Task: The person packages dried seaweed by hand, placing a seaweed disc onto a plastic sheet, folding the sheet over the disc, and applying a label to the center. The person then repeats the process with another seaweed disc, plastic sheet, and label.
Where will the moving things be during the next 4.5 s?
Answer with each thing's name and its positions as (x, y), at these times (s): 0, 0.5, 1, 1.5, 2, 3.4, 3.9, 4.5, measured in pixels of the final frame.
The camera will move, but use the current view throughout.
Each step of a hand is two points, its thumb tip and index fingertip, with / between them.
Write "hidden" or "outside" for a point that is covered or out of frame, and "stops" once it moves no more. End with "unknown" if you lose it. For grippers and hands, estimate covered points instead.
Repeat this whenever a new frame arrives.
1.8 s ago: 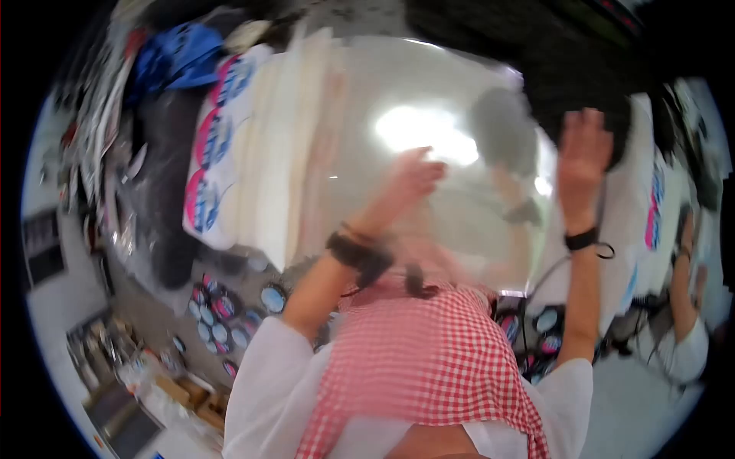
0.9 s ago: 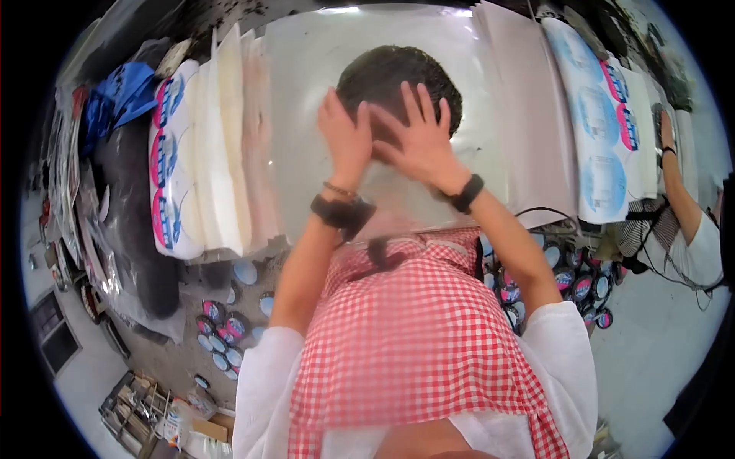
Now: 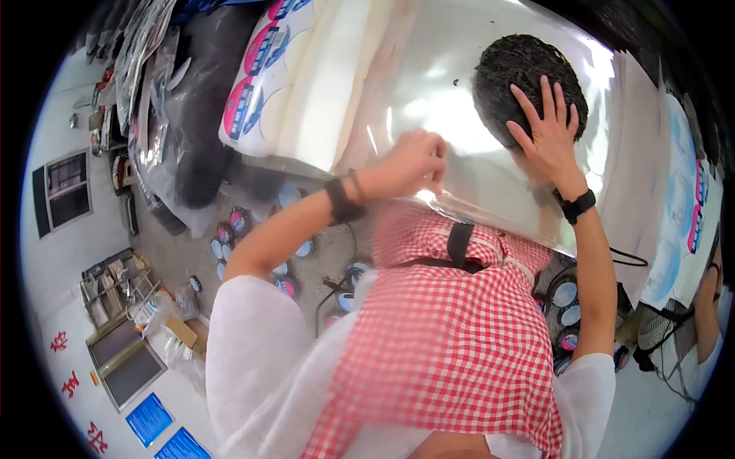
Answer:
dried seaweed disc: (529, 92) (530, 93) (530, 93) (537, 97) (545, 85) (528, 76) (534, 78) (539, 81)
clear plastic sheet: (488, 120) (491, 121) (496, 122) (507, 113) (517, 98) (515, 90) (507, 97) (503, 102)
left hand: (439, 186)/(435, 176) (444, 168)/(434, 163) (476, 127)/(463, 123) (525, 93)/(523, 76) (529, 112)/(521, 76) (524, 89)/(533, 66) (533, 74)/(543, 53) (540, 70)/(552, 57)

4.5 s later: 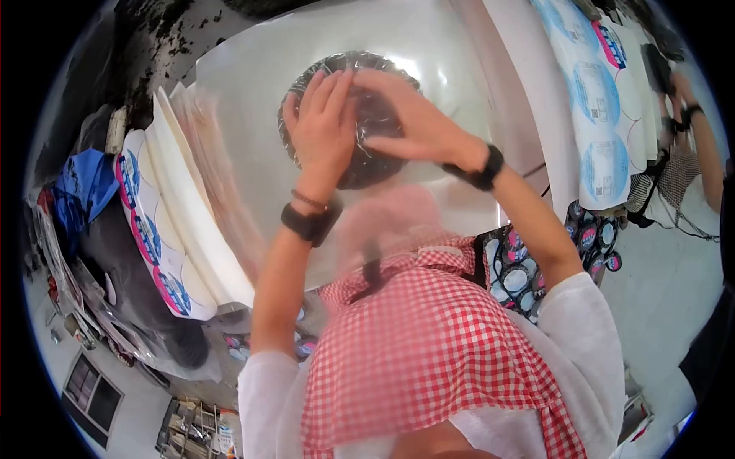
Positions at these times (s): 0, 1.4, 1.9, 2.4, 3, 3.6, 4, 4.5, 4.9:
round light blue label: (604, 172) (610, 171) (602, 162) (686, 230) (347, 114) (349, 110) (345, 120) hidden hidden
left hand: (347, 101)/(351, 73) (364, 105)/(361, 93) (364, 104)/(361, 93) (366, 106)/(357, 86) (371, 128)/(357, 103) (287, 130)/(279, 99) (259, 148)/(256, 126) (178, 273)/(175, 268) (194, 284)/(183, 286)
right hand: (367, 133)/(359, 86) (586, 183)/(588, 180) (584, 176)/(590, 172) (681, 245)/(678, 239) (395, 142)/(367, 120) (320, 138)/(305, 102) (342, 205)/(312, 180) (387, 173)/(355, 149) (370, 173)/(362, 124)

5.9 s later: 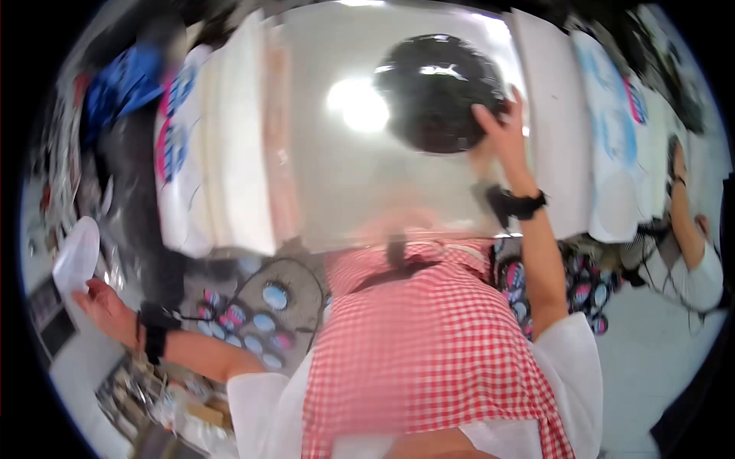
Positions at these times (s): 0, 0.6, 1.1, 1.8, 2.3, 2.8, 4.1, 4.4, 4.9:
dried seaweed disc: (442, 93) (430, 88) (428, 88) hidden hidden hidden hidden hidden hidden
dried seaweed disc: hidden hidden hidden outside (496, 75) (427, 109) (420, 83) (415, 85) (413, 83)
clear plastic sheet: (442, 93) (430, 88) (428, 88) hidden hidden hidden hidden hidden hidden
clear plastic sheet: hidden hidden hidden (406, 120) (406, 120) (404, 132) (404, 100) (401, 90) (398, 84)
round pink and blue label: (77, 255) (426, 83) (425, 85) hidden hidden hidden hidden hidden hidden
left hand: (86, 291)/(86, 279) (422, 128)/(447, 105) (383, 66)/(368, 48) (189, 112)/(258, 30) (361, 204)/(361, 197) (349, 211)/(343, 206) (421, 111)/(423, 85) (412, 106)/(408, 82) (409, 97)/(394, 70)
right hand: (478, 109)/(504, 87) (465, 113)/(487, 84) (476, 111)/(484, 84) outside (486, 118)/(485, 88) (423, 174)/(421, 133) (432, 110)/(438, 92) (426, 109)/(434, 87) (414, 102)/(437, 64)

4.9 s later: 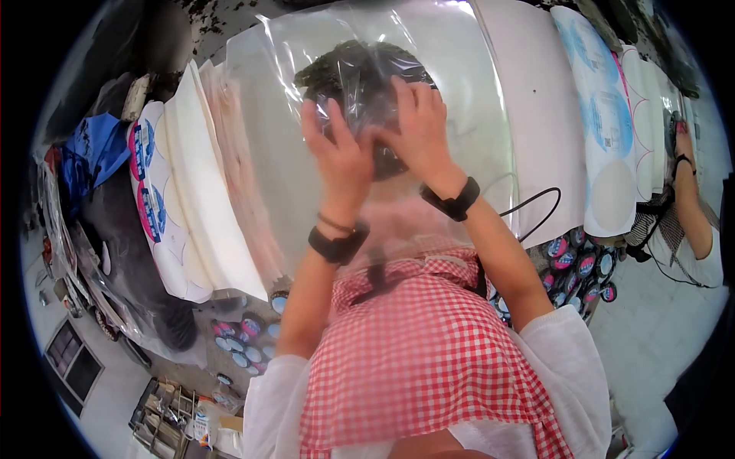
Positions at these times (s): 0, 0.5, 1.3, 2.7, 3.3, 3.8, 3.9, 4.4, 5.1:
dried seaweed disc: (370, 108) (370, 111) (369, 125) (386, 128) (379, 127) (371, 123) (371, 124) (373, 131) (384, 124)
clear plastic sheet: (365, 90) (363, 92) (372, 122) (341, 120) (360, 117) (370, 118) (370, 118) (385, 119) (423, 76)
round light blue label: (608, 122) (608, 122) (608, 122) (610, 119) (685, 171) (374, 125) (374, 126) (369, 128) (377, 128)
left hand: (367, 126)/(345, 101) (369, 132)/(338, 105) (382, 133)/(363, 106) (392, 117)/(396, 107) (387, 111)/(377, 101) (384, 134)/(370, 102) (385, 129)/(370, 97) (297, 135)/(291, 100) (350, 191)/(341, 162)
right hand: (376, 127)/(394, 80) (373, 128)/(385, 89) (374, 130)/(373, 107) (594, 128)/(597, 124) (668, 171)/(669, 163) (411, 169)/(387, 134) (402, 152)/(387, 109) (335, 134)/(329, 99) (429, 140)/(447, 100)

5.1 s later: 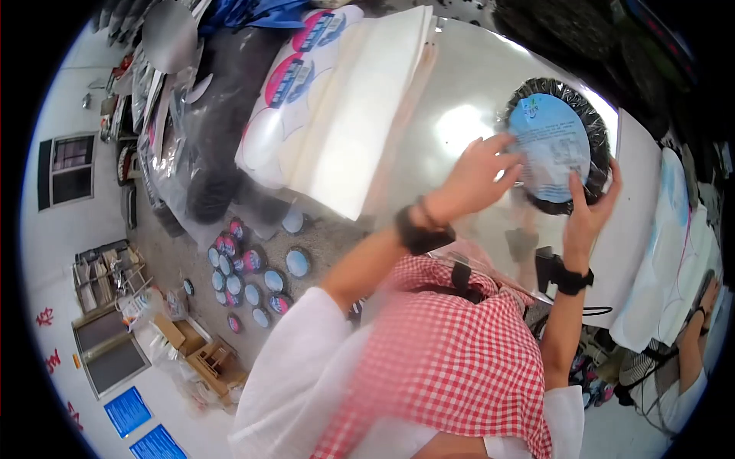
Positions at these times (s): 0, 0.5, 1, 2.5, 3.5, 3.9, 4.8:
dried seaweed disc: (558, 146) (541, 161) (542, 162) (540, 161) (544, 168) (539, 173) (535, 158)
clear plastic sheet: (558, 146) (541, 161) (542, 162) (540, 161) (544, 168) (539, 173) (535, 158)
round pink and blue label: (289, 81) (291, 81) (286, 81) (290, 81) (288, 78) (340, 84) (537, 149)
left hand: (513, 172)/(515, 151) (313, 91)/(306, 84) (249, 85)/(250, 86) (310, 91)/(304, 83) (268, 83)/(270, 83) (148, 104)/(151, 108) (541, 162)/(552, 136)
right hand: (575, 175)/(595, 159) (525, 145)/(543, 114) (522, 143)/(541, 114) (520, 143)/(539, 115) (540, 140)/(552, 114) (568, 188)/(587, 178) (566, 187)/(572, 173)

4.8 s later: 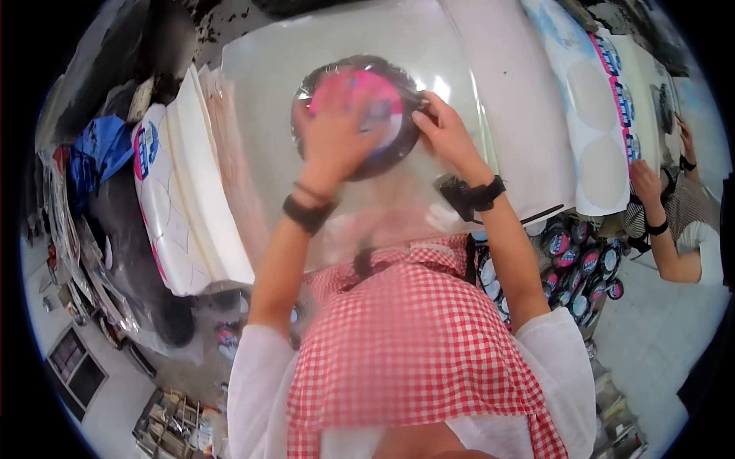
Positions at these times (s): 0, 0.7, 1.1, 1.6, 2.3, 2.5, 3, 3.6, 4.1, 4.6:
dried seaweed disc: hidden outside (445, 5) (352, 119) (353, 120) (353, 114) (352, 106) stops
clear plastic sheet: hidden (362, 124) (362, 124) (364, 139) (363, 118) (362, 109) (364, 107) (362, 102) (363, 105) (363, 119)
left hand: (363, 117)/(355, 86) (149, 261)/(167, 177) (316, 208)/(314, 196) (313, 240)/(306, 227) (365, 160)/(332, 135) (380, 139)/(339, 107) (361, 129)/(354, 96) (352, 116)/(342, 99) (366, 115)/(338, 86) (353, 112)/(325, 80)
right hand: (414, 116)/(414, 96) outside (477, 57)/(463, 22) (370, 187)/(362, 140) (388, 162)/(375, 148) (382, 165)/(385, 147) (364, 135)/(362, 106) (358, 117)/(365, 94) (354, 112)/(354, 81) (350, 110)/(345, 84)

